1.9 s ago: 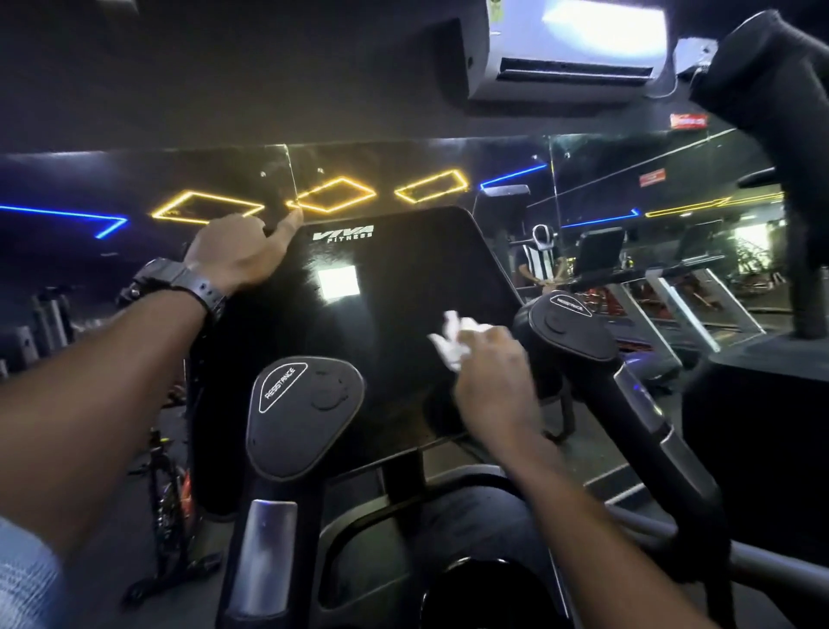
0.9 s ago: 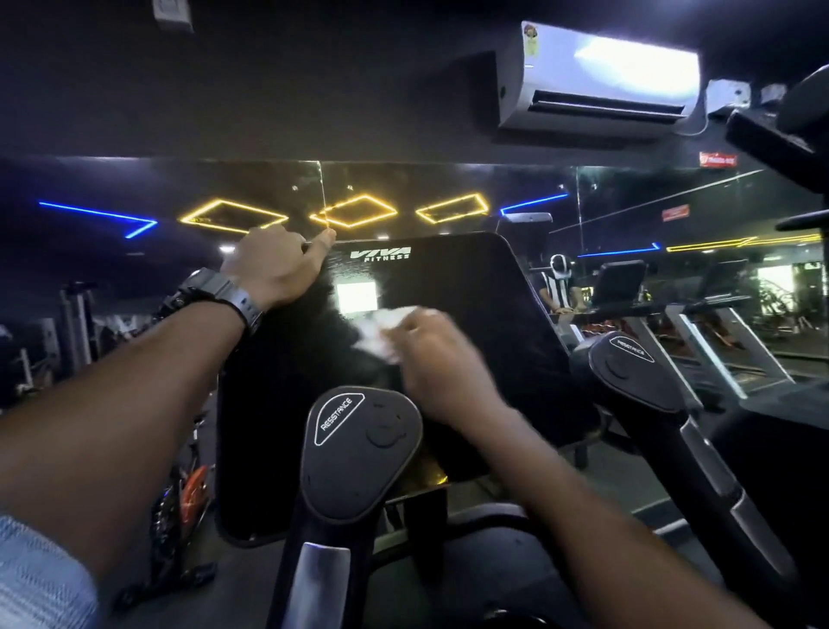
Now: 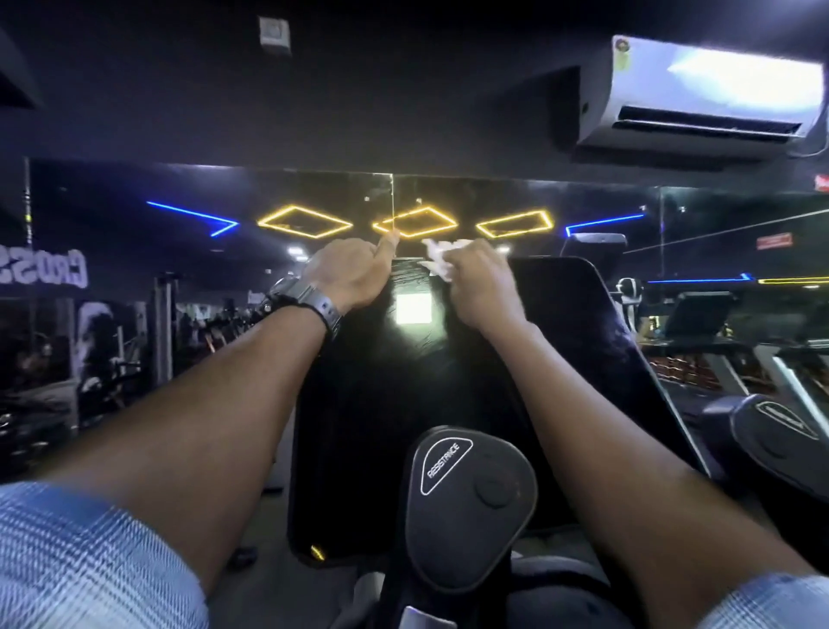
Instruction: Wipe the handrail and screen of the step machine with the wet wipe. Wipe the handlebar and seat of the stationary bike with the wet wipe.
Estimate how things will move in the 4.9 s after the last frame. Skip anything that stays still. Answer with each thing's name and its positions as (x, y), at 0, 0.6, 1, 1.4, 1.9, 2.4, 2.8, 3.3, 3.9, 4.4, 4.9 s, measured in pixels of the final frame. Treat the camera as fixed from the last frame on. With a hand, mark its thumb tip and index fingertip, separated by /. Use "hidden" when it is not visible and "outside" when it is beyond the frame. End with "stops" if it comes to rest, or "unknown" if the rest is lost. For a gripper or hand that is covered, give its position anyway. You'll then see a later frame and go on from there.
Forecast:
white wet wipe: (442, 257) (377, 536) (422, 277) (513, 379) (570, 296) (628, 441) (525, 344) hidden hidden hidden hidden
left hand: (399, 228)/(375, 273) (410, 229)/(375, 289) (406, 234)/(376, 290) (412, 237)/(382, 270) (418, 242)/(377, 284) (425, 244)/(387, 289) (412, 302)/(412, 338) unknown
right hand: (467, 269)/(451, 264) (436, 513)/(411, 503) (445, 295)/(422, 288) (522, 397)/(514, 389) (591, 328)/(568, 311) (657, 471)/(647, 446) (542, 349)/(525, 352) unknown

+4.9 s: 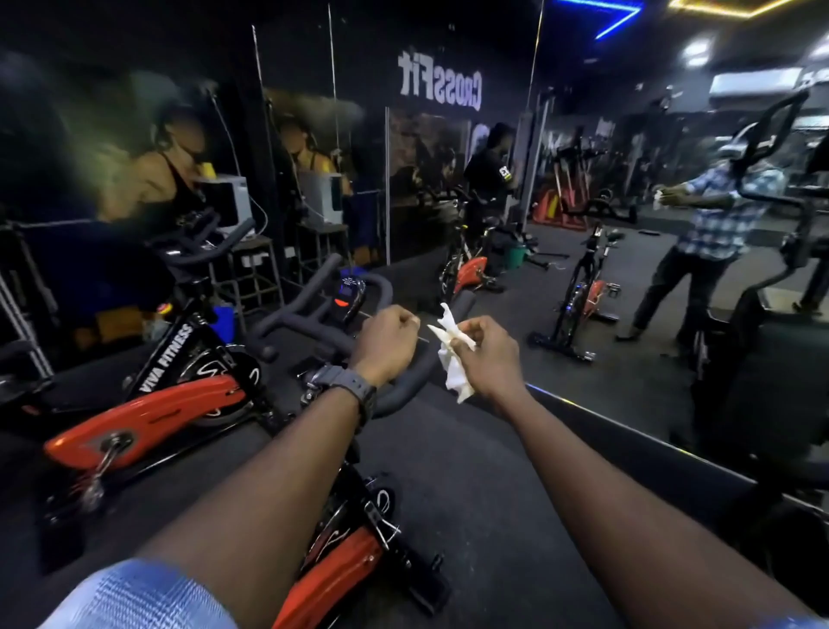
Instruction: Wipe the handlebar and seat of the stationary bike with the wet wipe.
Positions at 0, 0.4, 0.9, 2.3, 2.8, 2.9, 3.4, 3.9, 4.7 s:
white wet wipe: (452, 350) (436, 320) (442, 321) (446, 298) (448, 300) (446, 303) (472, 291) (460, 337) (449, 363)
left hand: (413, 319)/(419, 326) (421, 319)/(423, 316) (437, 329)/(432, 331) (441, 325)/(445, 324) (446, 326)/(445, 302) stops
right hand: (456, 339)/(459, 331) (436, 327)/(440, 317) (446, 334)/(440, 329) (455, 331)/(442, 310) (444, 316)/(445, 313) (453, 300)/(458, 300) (481, 296)/(471, 300) (461, 331)/(445, 333) (448, 347)/(437, 346)

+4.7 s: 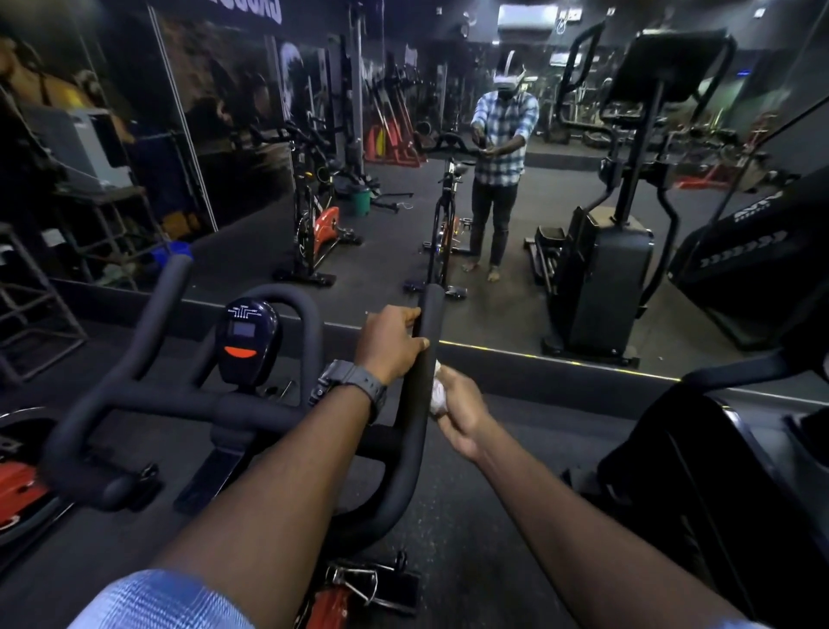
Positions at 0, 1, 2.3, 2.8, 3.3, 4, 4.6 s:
white wet wipe: (438, 393) (402, 529) (248, 571) (226, 507) (286, 508) (388, 473) (390, 416)
left hand: (425, 341)/(414, 306) (406, 434)/(404, 414) (285, 476)/(287, 492) (240, 450)/(225, 497) (271, 448)/(265, 488) (378, 501)/(366, 501) (389, 482)/(385, 442)
right hand: (427, 370)/(414, 374) (387, 501)/(386, 495) (237, 577)/(231, 542) (220, 513)/(229, 505) (301, 525)/(297, 517) (408, 500)/(388, 484) (405, 418)/(390, 403)

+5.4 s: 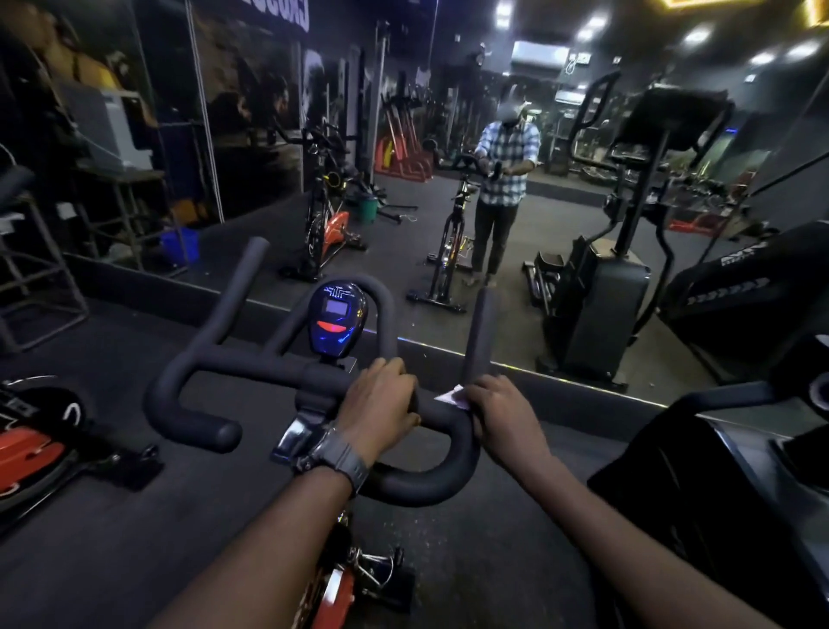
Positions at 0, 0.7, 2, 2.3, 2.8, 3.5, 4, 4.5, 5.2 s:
white wet wipe: (453, 397) (385, 392) (395, 389) (369, 354) (370, 330) (371, 356) (367, 272) (344, 274) (270, 325)
left hand: (424, 413)/(413, 391) (367, 424)/(369, 383) (366, 389)/(369, 377) (370, 393)/(361, 373) (376, 367)/(366, 361) (360, 344)/(346, 302) (362, 342)/(342, 290) (360, 355)/(330, 303) (344, 359)/(328, 322)
right hand: (465, 410)/(455, 406) (396, 400)/(382, 391) (403, 391)/(402, 392) (373, 380)/(374, 368) (390, 346)/(379, 343) (393, 362)/(372, 347) (378, 277)/(374, 271) (364, 283)/(355, 283) (269, 329)/(270, 321)

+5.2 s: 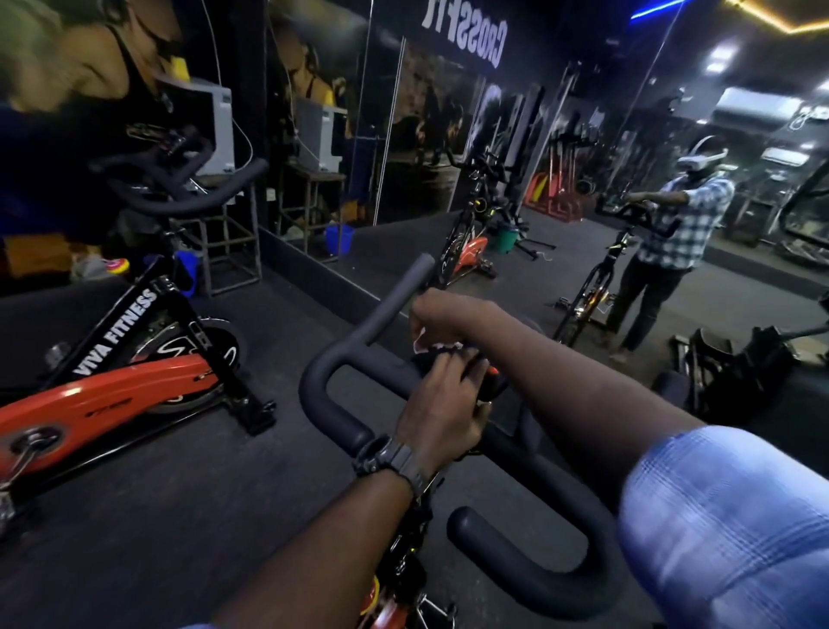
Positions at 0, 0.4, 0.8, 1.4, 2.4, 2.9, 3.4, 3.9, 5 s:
white wet wipe: (420, 344) (407, 364) (411, 372) (535, 335) (473, 393) (434, 431) (434, 445) (421, 411) (473, 434)
left hand: (489, 406)/(483, 361) (480, 408)/(471, 383) (477, 419)/(476, 381) (449, 383)/(440, 356) (391, 367)/(415, 358) (430, 383)/(413, 369) (431, 376)/(411, 368) (428, 342)/(416, 356) (462, 367)/(429, 369)
right hand: (419, 348)/(420, 339) (404, 363)/(405, 357) (412, 370)/(408, 359) (544, 340)/(538, 334) (401, 397)/(400, 376) (444, 451)/(444, 437) (459, 449)/(455, 444) (436, 392)/(431, 372) (494, 472)/(480, 461)

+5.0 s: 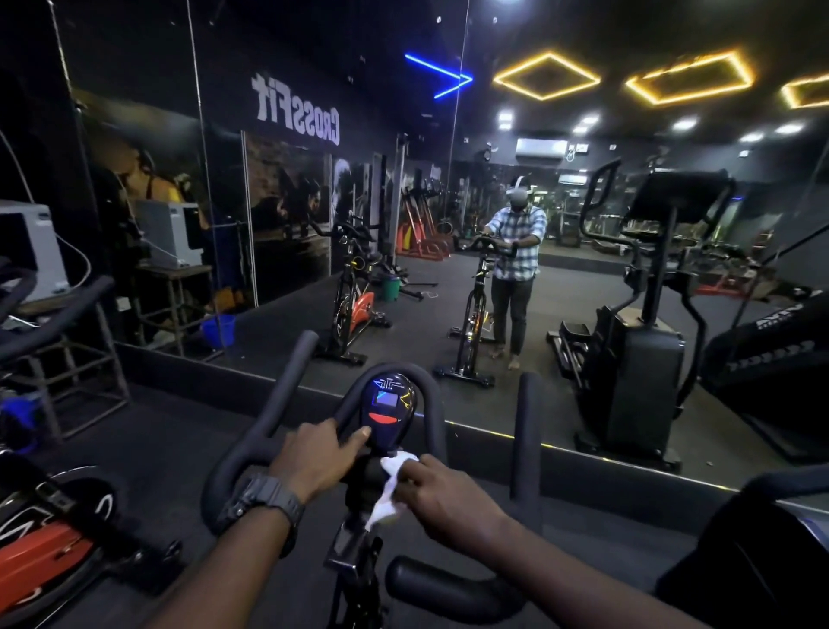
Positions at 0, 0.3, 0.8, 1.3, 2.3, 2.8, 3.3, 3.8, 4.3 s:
white wet wipe: (390, 485) (378, 466) (378, 465) (376, 411) (385, 378) (378, 469) (330, 593) (357, 526) (231, 526)
left hand: (363, 427)/(335, 439) (361, 406)/(365, 428) (356, 405)/(373, 437) (349, 400)/(367, 419) (346, 389)/(374, 423) (372, 474)/(370, 449) (305, 527)/(296, 523) (298, 535)/(297, 537) (244, 545)/(243, 531)
right hand: (418, 513)/(403, 507) (387, 463)/(387, 453) (388, 461)/(380, 446) (390, 424)/(384, 420) (399, 382)/(392, 372) (404, 502)/(388, 485) (347, 585)/(354, 579) (369, 508)/(355, 494) (259, 529)/(258, 532)

